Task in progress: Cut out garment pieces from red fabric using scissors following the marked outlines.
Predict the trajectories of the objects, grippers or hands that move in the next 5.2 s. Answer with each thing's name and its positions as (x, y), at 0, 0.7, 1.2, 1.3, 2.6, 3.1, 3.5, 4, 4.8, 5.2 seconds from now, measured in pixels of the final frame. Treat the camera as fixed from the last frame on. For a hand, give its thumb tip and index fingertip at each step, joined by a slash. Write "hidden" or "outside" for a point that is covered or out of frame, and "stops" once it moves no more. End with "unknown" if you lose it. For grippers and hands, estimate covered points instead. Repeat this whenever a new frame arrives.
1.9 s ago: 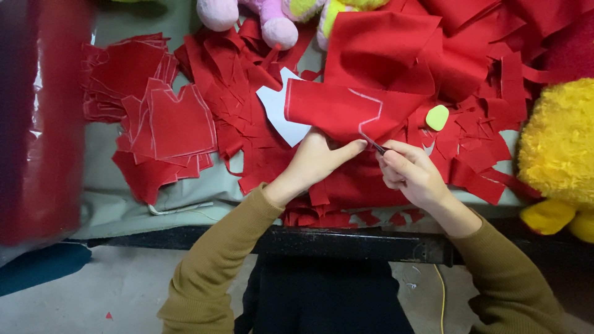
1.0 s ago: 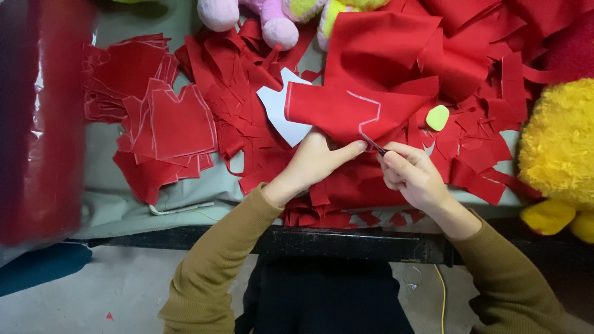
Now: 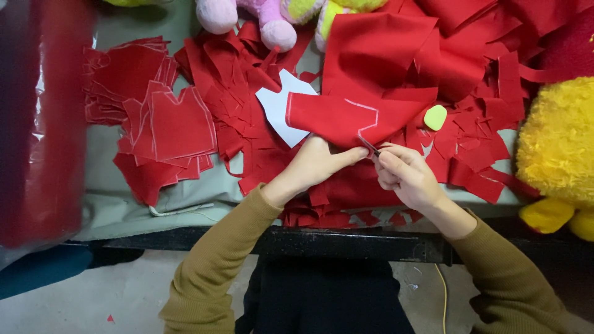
black thread snips: (372, 148) (377, 145) (378, 145) (377, 145) (382, 143) (381, 144) (384, 142) (384, 143) (390, 144) (374, 155)
red fabric piece with chalk outline: (333, 121) (339, 119) (339, 118) (339, 118) (343, 137) (343, 132) (344, 138) (344, 140) (355, 130) (355, 146)
left hand: (365, 151)/(357, 133) (370, 139)/(357, 123) (368, 137)/(356, 124) (367, 136)/(354, 120) (382, 153)/(357, 138) (374, 149)/(354, 121) (380, 151)/(361, 131) (378, 157)/(358, 144) (330, 114)/(335, 98) (344, 158)/(353, 141)
right hand: (383, 155)/(378, 168) (386, 153)/(382, 166) (388, 154)/(384, 167) (388, 154)/(386, 169) (391, 153)/(390, 172) (390, 155)/(387, 174) (392, 153)/(391, 175) (392, 154)/(390, 174) (401, 153)/(399, 166) (385, 161)/(378, 173)

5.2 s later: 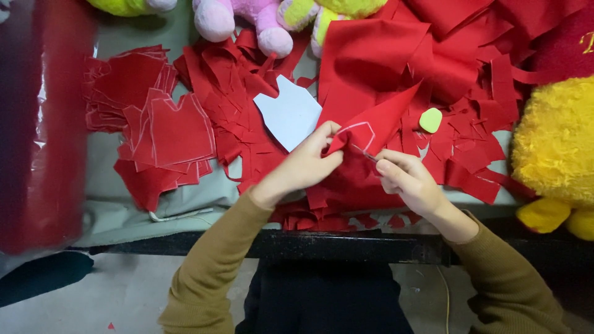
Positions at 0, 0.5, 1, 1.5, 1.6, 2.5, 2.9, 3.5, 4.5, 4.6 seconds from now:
red fabric piece with chalk outline: (351, 148) (348, 157) (348, 156) (350, 156) (350, 157) (347, 153) (340, 168) (349, 164) (350, 173) (350, 173)
left hand: (340, 160)/(348, 144) (368, 159)/(358, 164) (367, 161)/(358, 164) (371, 158)/(360, 161) (374, 161)/(364, 163) (361, 157)/(353, 150) (358, 162)/(352, 164) (366, 145)/(355, 151) (365, 165)/(369, 157) (362, 163)/(367, 157)

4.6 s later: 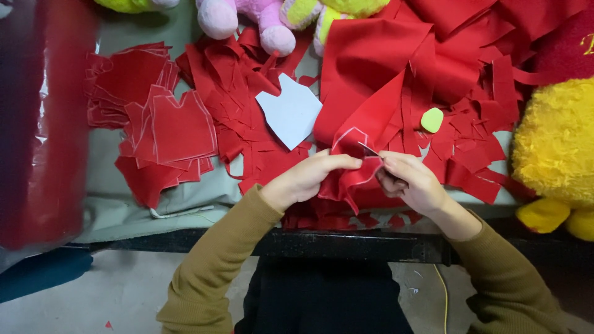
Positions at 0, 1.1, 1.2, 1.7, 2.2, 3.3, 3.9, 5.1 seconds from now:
black thread snips: (374, 153) (377, 144) (377, 144) (373, 148) (375, 146) (376, 145) (377, 145) (386, 136)
red fabric piece with chalk outline: (351, 173) (363, 174) (365, 172) (363, 171) (366, 171) (367, 174) (370, 174) (375, 170)
left hand: (364, 162)/(368, 156) (373, 154)/(362, 161) (374, 153)/(363, 161) (372, 149)/(362, 156) (371, 152)/(362, 160) (371, 154)/(359, 128) (370, 153)/(350, 122) (379, 149)/(356, 116)
right hand: (385, 161)/(384, 179) (390, 159)/(387, 182) (389, 159)/(385, 181) (387, 162)/(380, 181) (390, 160)/(374, 169) (389, 160)/(378, 180) (391, 161)/(375, 172) (390, 159)/(374, 166)

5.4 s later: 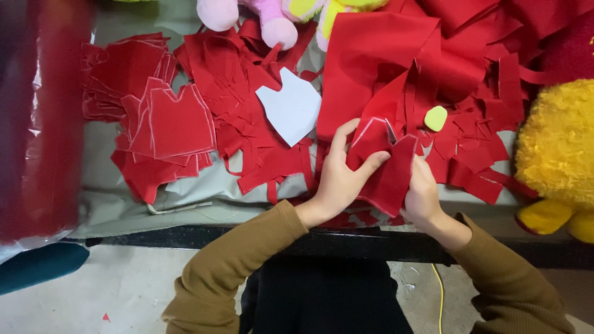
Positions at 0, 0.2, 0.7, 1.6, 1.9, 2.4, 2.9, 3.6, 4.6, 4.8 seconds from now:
black thread snips: (392, 135) (394, 135) (393, 134) (392, 134) (393, 134) (393, 135) (393, 136) (390, 138) (375, 140) (375, 138)
red fabric piece with chalk outline: (382, 170) (385, 171) (385, 173) (373, 172) (373, 172) (376, 172) (377, 173) (361, 159) (353, 168) (353, 169)
left hand: (389, 150)/(362, 115) (388, 152)/(361, 117) (389, 154)/(364, 118) (376, 145)/(368, 123) (375, 145)/(367, 125) (375, 145)/(366, 125) (375, 146)/(370, 125) (361, 138)/(353, 122) (368, 143)/(367, 142) (366, 140)/(367, 141)
right hand: (394, 158)/(378, 165) (394, 160)/(377, 165) (394, 160)/(377, 164) (395, 164)/(379, 164) (392, 162)/(374, 159) (394, 159)/(375, 161) (395, 161)/(379, 165) (399, 150)/(395, 159) (382, 144)/(377, 155) (383, 143)/(377, 153)

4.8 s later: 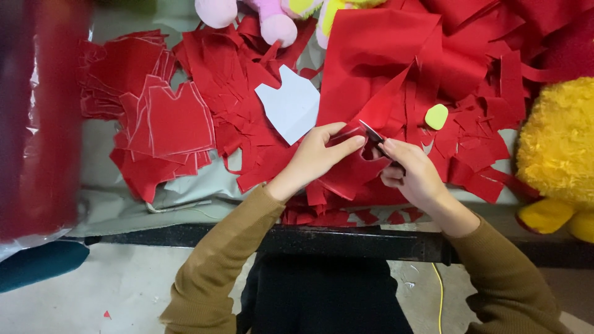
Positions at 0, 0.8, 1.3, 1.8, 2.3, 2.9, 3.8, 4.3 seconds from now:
black thread snips: (376, 136) (373, 138) (373, 137) (371, 138) (371, 138) (366, 133) (356, 143) (397, 111)
red fabric piece with chalk outline: (354, 167) (353, 167) (352, 167) (352, 170) (351, 170) (351, 172) (320, 108) (340, 129)
left hand: (367, 138)/(368, 139) (366, 141)/(368, 140) (368, 140)/(368, 136) (369, 144)/(370, 142) (369, 143)/(370, 146) (370, 148)/(370, 142) (303, 81)/(305, 73) (337, 99)/(339, 93)
right hand: (384, 141)/(379, 151) (383, 146)/(380, 158) (383, 147)/(381, 159) (379, 144)/(373, 156) (378, 143)/(377, 158) (377, 139)/(380, 156) (360, 150)/(355, 128) (364, 137)/(374, 125)

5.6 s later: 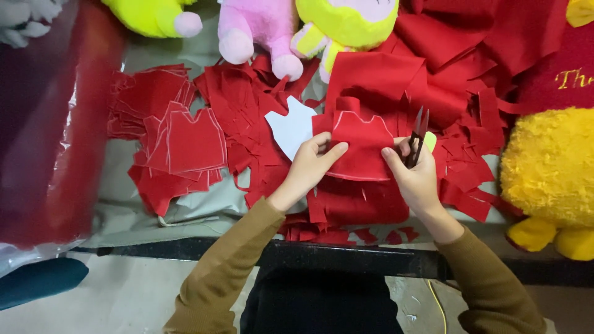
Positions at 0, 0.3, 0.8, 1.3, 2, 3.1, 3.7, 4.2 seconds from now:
black thread snips: (417, 138) (421, 139) (412, 141) (415, 144) (412, 149) (415, 150) (415, 145) (407, 153)
red fabric piece with chalk outline: (360, 148) (358, 147) (360, 146) (362, 156) (338, 148) (348, 165) (346, 169) (347, 170)
left hand: (348, 144)/(348, 144) (344, 142)/(345, 142) (348, 153)/(348, 135) (349, 154)/(348, 137) (336, 140)/(334, 134) (347, 161)/(346, 138) stops
right hand: (389, 149)/(408, 156) (392, 149)/(408, 154) (381, 155)/(396, 154) (386, 154)/(405, 159) (407, 155)/(388, 156) (380, 171)/(402, 165) (384, 168)/(402, 162) (376, 175)/(396, 167)

